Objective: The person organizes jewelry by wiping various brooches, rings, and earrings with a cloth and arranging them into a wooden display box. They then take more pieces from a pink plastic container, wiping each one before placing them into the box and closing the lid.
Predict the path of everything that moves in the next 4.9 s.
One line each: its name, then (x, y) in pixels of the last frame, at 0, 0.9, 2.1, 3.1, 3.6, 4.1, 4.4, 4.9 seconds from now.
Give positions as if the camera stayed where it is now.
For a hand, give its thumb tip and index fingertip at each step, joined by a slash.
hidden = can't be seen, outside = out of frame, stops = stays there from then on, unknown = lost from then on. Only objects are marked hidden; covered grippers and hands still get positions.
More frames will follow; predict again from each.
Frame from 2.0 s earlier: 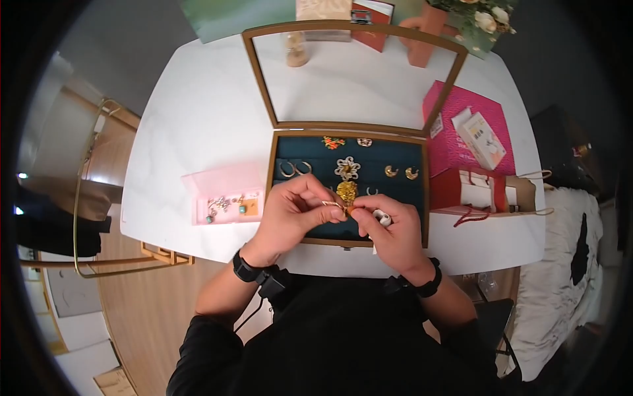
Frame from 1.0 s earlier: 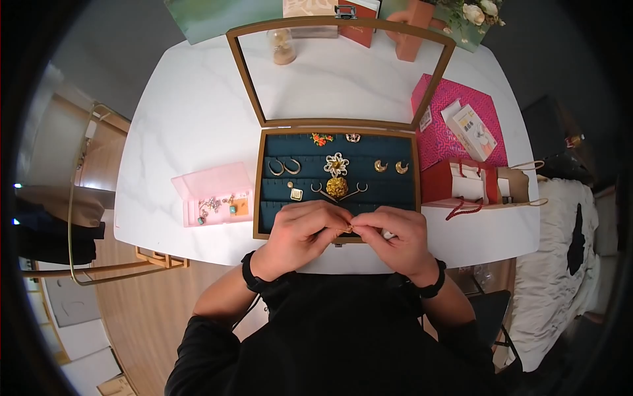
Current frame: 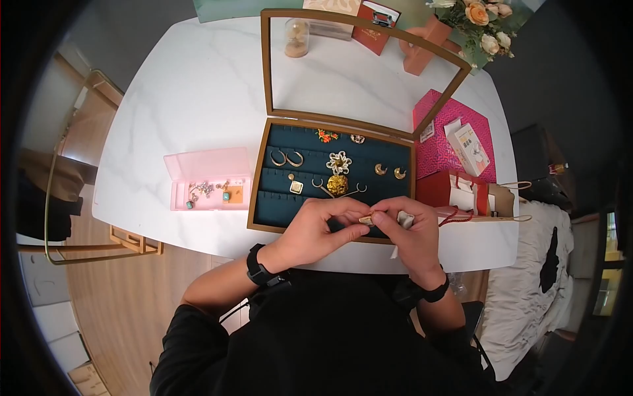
gold square drop earring: (366, 220) (362, 217) (357, 216) (366, 213) (366, 220) (359, 227) (362, 236) (362, 236)
small white wiping cloth: (405, 220) (402, 219) (395, 222) (402, 222) (404, 216) (392, 227) (390, 234) hidden
left hand: (365, 231)/(371, 213) (359, 221)/(362, 213) (352, 214)/(360, 213) (342, 212)/(350, 201) (351, 227)/(361, 205) (360, 235)/(364, 219) (359, 242)/(362, 231) (356, 236)/(359, 233)
right hand: (371, 216)/(370, 208) (373, 213)/(371, 209) (363, 222)/(362, 208) (380, 217)/(383, 211) (371, 223)/(374, 218) (366, 230)/(370, 222) (368, 240)/(372, 232) (366, 237)/(370, 232)

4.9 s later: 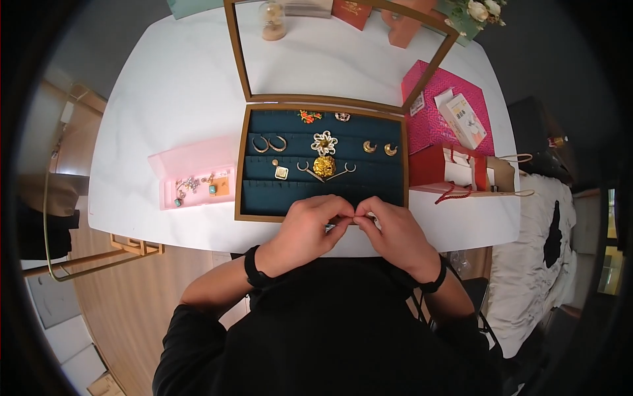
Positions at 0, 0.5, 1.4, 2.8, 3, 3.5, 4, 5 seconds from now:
gold square drop earring: (352, 219) (357, 208) (369, 172) (367, 173) (367, 174) stops
left hand: (346, 220)/(349, 216) (349, 212)/(353, 203) (330, 246)/(326, 241) (326, 242)/(322, 236) stops
right hand: (357, 220)/(361, 214) (365, 212)/(366, 206) (376, 170)/(378, 168) (377, 164)/(374, 159) stops

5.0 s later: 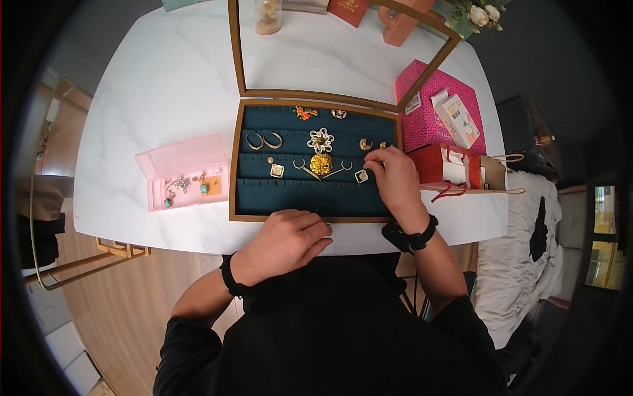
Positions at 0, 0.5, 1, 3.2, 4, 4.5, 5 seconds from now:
left hand: (326, 241)/(322, 236) (326, 242)/(322, 236) (326, 242)/(322, 236) (326, 244)/(322, 238) (277, 189)/(275, 182) (269, 174)/(275, 162) (274, 173)/(276, 163)
right hand: (370, 162)/(370, 159) (371, 162)/(371, 160) (368, 168)/(368, 163) (368, 178)/(372, 176) stops

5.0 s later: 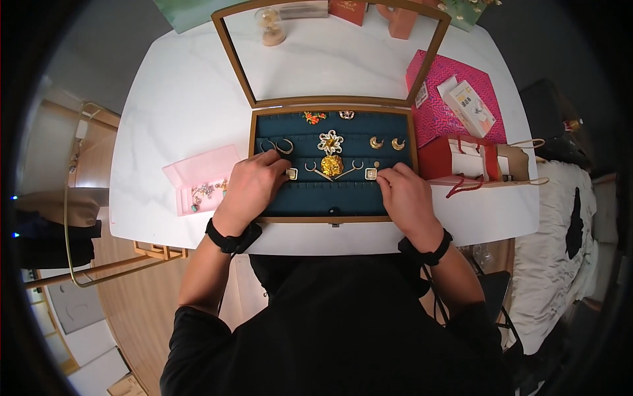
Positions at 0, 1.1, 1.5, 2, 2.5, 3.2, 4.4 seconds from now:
small white wiping cloth: hidden hidden hidden (394, 248) (407, 233) (399, 220) (386, 208)
turquoise drop earring: (226, 192) (226, 192) (226, 192) (226, 192) (226, 192) (219, 188) (265, 162)
left hand: (285, 177)/(287, 168) (312, 244)/(296, 253) (309, 242)/(295, 252) (256, 223)/(246, 226) (220, 194)/(222, 185) (221, 193)/(219, 186) (265, 168)/(265, 156)
right hand: (380, 179)/(381, 178) (370, 233)/(371, 230) (370, 231)/(371, 228) (374, 233)/(375, 229) (386, 219)/(388, 214) (378, 211)/(378, 208) (366, 200)/(366, 196)

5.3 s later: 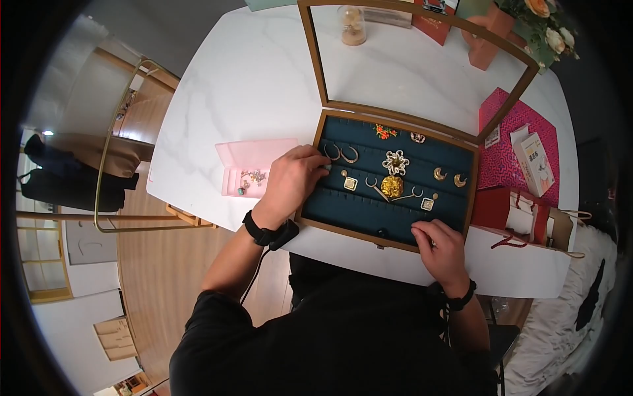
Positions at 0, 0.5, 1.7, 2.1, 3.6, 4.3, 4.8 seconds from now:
left hand: (323, 172)/(327, 161) (326, 172)/(329, 161) (327, 175)/(331, 162) (326, 174)/(331, 160) (327, 174)/(329, 160) (329, 184)/(333, 172) (323, 187)/(328, 170)

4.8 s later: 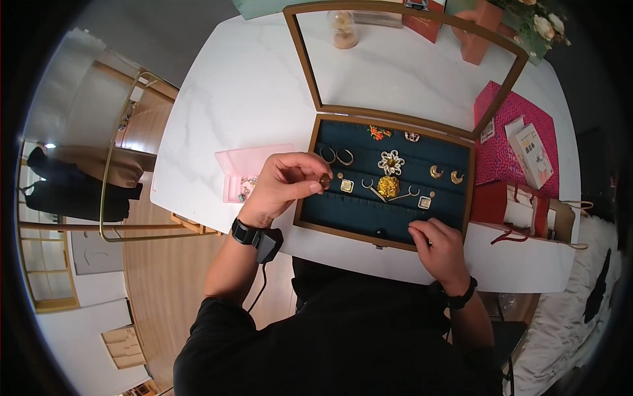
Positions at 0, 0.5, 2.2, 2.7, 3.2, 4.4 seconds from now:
left hand: (317, 190)/(321, 173) (318, 178)/(324, 171) stops

